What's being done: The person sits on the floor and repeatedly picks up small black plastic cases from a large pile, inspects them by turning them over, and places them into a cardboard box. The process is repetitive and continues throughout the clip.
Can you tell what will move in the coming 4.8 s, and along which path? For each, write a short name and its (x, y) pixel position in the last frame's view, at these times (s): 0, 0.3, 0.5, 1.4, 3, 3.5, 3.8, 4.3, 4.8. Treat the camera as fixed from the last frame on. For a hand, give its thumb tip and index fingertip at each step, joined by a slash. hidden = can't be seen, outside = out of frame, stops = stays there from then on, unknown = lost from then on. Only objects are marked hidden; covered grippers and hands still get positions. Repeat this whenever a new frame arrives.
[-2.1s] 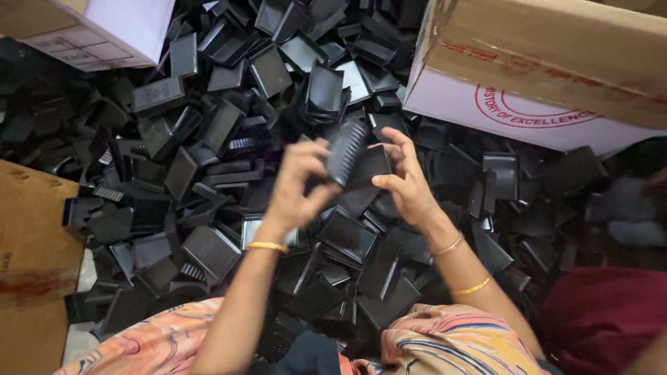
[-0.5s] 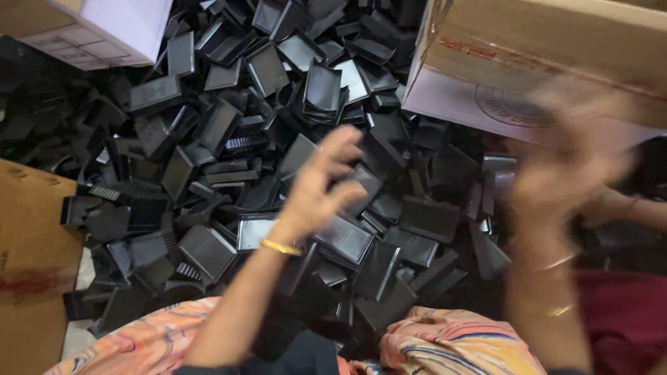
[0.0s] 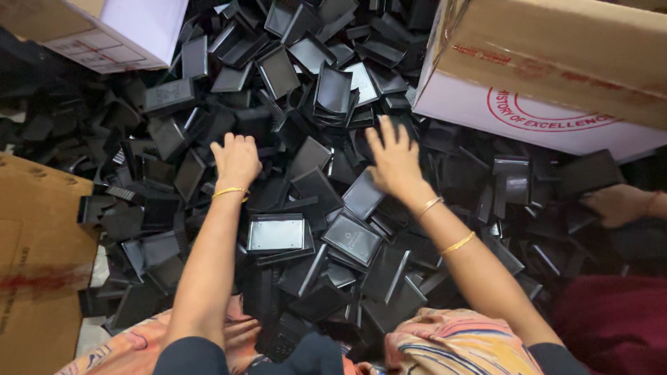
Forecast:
black ribbed plastic case: hidden (291, 134) (342, 170) (347, 166) (597, 20) hidden hidden hidden hidden
black ribbed plastic case: hidden hidden hidden hidden hidden (355, 143) (380, 143) (368, 169) (396, 190)
left hand: (256, 154)/(250, 144) (270, 144)/(267, 143) (326, 157)/(321, 147) (348, 185)/(336, 151) (336, 144)/(338, 138) (354, 144)/(346, 144) (380, 160)/(368, 147) (357, 156)/(390, 157) (394, 222)/(398, 174)
right hand: (372, 172)/(369, 125) (390, 189)/(407, 146) (367, 192)/(369, 176) (357, 197)/(364, 141) (587, 55)/(648, 31) (370, 160)/(363, 134) (371, 172)/(382, 130) (367, 204)/(357, 161) (413, 204)/(424, 141)

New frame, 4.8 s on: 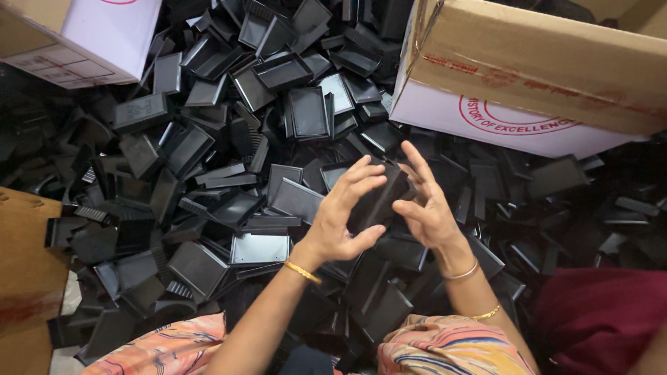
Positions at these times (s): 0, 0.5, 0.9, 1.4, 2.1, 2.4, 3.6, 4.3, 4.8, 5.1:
black ribbed plastic case: (378, 198) (392, 192) (385, 197) (380, 208) (414, 182) (408, 180) (374, 178) (381, 201) (402, 184) (447, 147)
left hand: (378, 230)/(379, 182) (368, 229)/(381, 196) (385, 235)/(381, 190) (386, 245)/(386, 202) (378, 218)/(372, 174) (374, 204)/(367, 169) (391, 215)/(379, 147) (393, 239)/(382, 180) (387, 212)/(379, 176) (356, 192)/(356, 163)
right hand: (395, 211)/(404, 148) (401, 229)/(407, 155) (388, 230)/(414, 149) (392, 248)/(428, 154) (437, 178)/(437, 156) (439, 179)/(438, 158) (401, 195)/(394, 166) (399, 222)/(410, 169) (433, 182)/(418, 164) (506, 138)/(501, 136)

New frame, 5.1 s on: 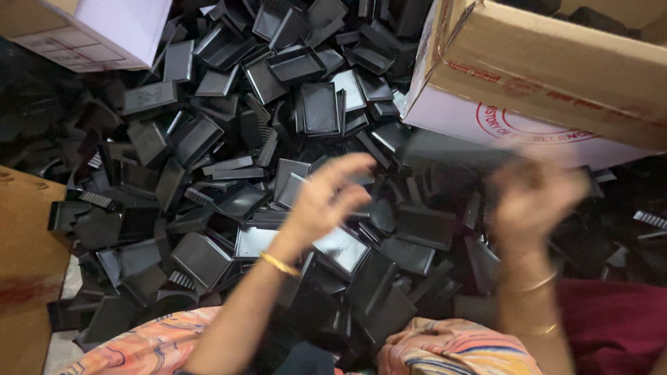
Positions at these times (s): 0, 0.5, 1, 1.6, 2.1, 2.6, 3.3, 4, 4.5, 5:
black ribbed plastic case: hidden hidden (280, 151) (399, 189) (399, 188) (404, 179) hidden hidden hidden hidden
black ribbed plastic case: hidden hidden hidden (310, 145) (310, 145) (310, 145) (306, 142) (376, 177) (389, 187) (401, 170)
left hand: (363, 194)/(364, 165) (312, 141)/(296, 131) (276, 132)/(263, 135) (377, 186)/(383, 139) (399, 225)/(395, 170) (385, 200)/(382, 169) (294, 143)/(289, 146) (370, 193)/(360, 165) (383, 225)/(379, 181) (384, 206)/(371, 168)
right hand: (520, 149)/(515, 146) (358, 166)/(371, 137) (354, 190)/(362, 176) (436, 194)/(425, 152) (415, 209)/(422, 159) (423, 186)/(419, 157) (347, 176)/(372, 165) (376, 202)/(400, 150) (389, 225)/(394, 158) (427, 187)/(426, 146)

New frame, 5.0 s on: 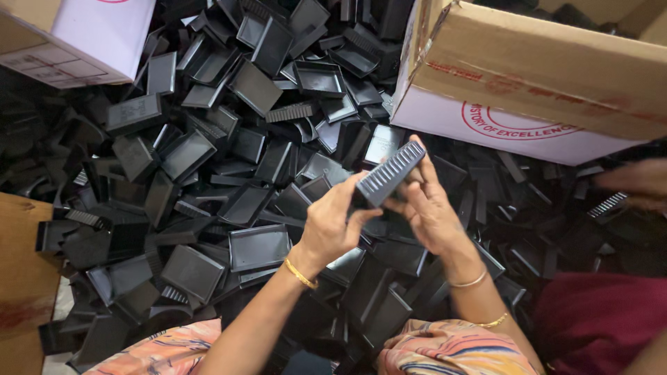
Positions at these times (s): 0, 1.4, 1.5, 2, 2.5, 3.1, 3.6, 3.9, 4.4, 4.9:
black ribbed plastic case: hidden (305, 121) (311, 120) (377, 162) (502, 73) hidden hidden hidden hidden hidden
black ribbed plastic case: hidden hidden hidden hidden hidden (303, 101) (337, 167) (350, 170) (382, 178) hidden
black plastic tray piece: (319, 79) (319, 79) (319, 79) (319, 79) (319, 79) (326, 85) (330, 89) stops
glossy black case half: (385, 144) (385, 144) (385, 144) (385, 144) (385, 144) (377, 138) (367, 159) (366, 176) (385, 181) hidden
left hand: (377, 208)/(362, 171) (299, 146)/(292, 122) (308, 146)/(297, 119) (375, 204)/(371, 151) (341, 137)/(345, 115) (304, 132)/(292, 104) (318, 181)/(335, 143) (352, 195)/(340, 131) (374, 224)/(370, 165) (233, 107)/(226, 97)
right hand: (419, 188)/(416, 147) (375, 191)/(362, 168) (369, 186)/(362, 157) (396, 167)/(401, 121) (539, 101)/(547, 86) (373, 163)/(350, 151) (370, 189)/(380, 130) (365, 212)/(367, 152) (400, 170)/(394, 142) (570, 18)/(616, 14)

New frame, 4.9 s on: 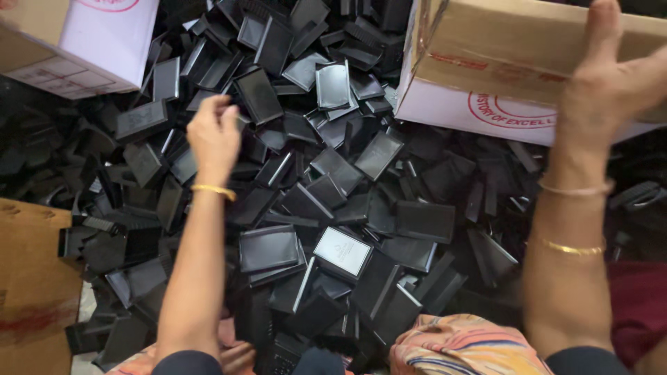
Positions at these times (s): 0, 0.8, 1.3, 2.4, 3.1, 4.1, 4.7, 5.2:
black ribbed plastic case: hidden (350, 165) (362, 192) hidden hidden hidden hidden hidden
black ribbed plastic case: hidden hidden hidden hidden (323, 145) (373, 190) (389, 191) (399, 184)
black plastic tray piece: (332, 85) (332, 85) (332, 85) (332, 85) (314, 98) hidden hidden hidden
left hand: (237, 109)/(230, 100) (338, 194)/(328, 151) (359, 208)/(355, 168) (312, 122)/(306, 111) (330, 157)/(316, 144) (376, 222)/(368, 180) (380, 234)/(372, 184) (370, 214)/(365, 173)
right hand: outside (373, 193)/(371, 135) (377, 204)/(373, 151) (459, 99)/(454, 85) (373, 188)/(377, 167) (383, 214)/(390, 153) (406, 200)/(416, 147) (421, 186)/(418, 167)

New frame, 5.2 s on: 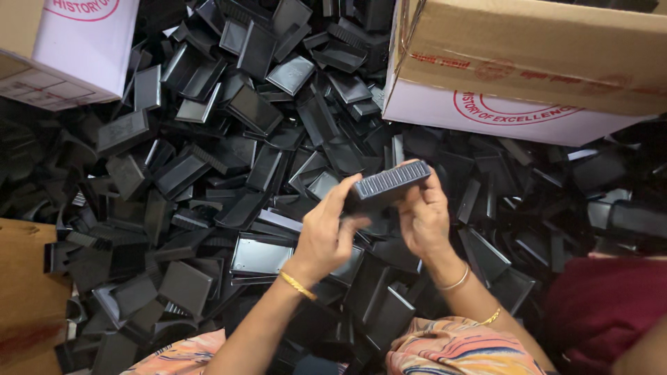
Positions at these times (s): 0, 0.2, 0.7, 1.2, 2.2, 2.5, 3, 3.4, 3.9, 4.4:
black ribbed plastic case: hidden hidden hidden hidden (349, 185) (355, 200) (355, 185) (359, 189) (391, 183) (576, 8)
black plastic case half: (254, 109) (254, 109) (254, 109) (233, 79) (240, 89) stops
left hand: (360, 217)/(353, 176) (358, 208)/(355, 177) (334, 101)/(300, 84) (312, 120)/(317, 89) (293, 181)/(298, 171) (345, 154)/(333, 166) (365, 207)/(339, 165) (376, 221)/(361, 183) (384, 226)/(373, 179) (280, 165)/(276, 148)
right hand: (411, 187)/(408, 167) (409, 188)/(416, 168) (335, 163)/(351, 144) (357, 188)/(349, 170) (382, 214)/(379, 166) (375, 210)/(374, 157) (377, 191)/(384, 155) (381, 212)/(389, 155) (423, 166)/(414, 144) (517, 69)/(569, 36)

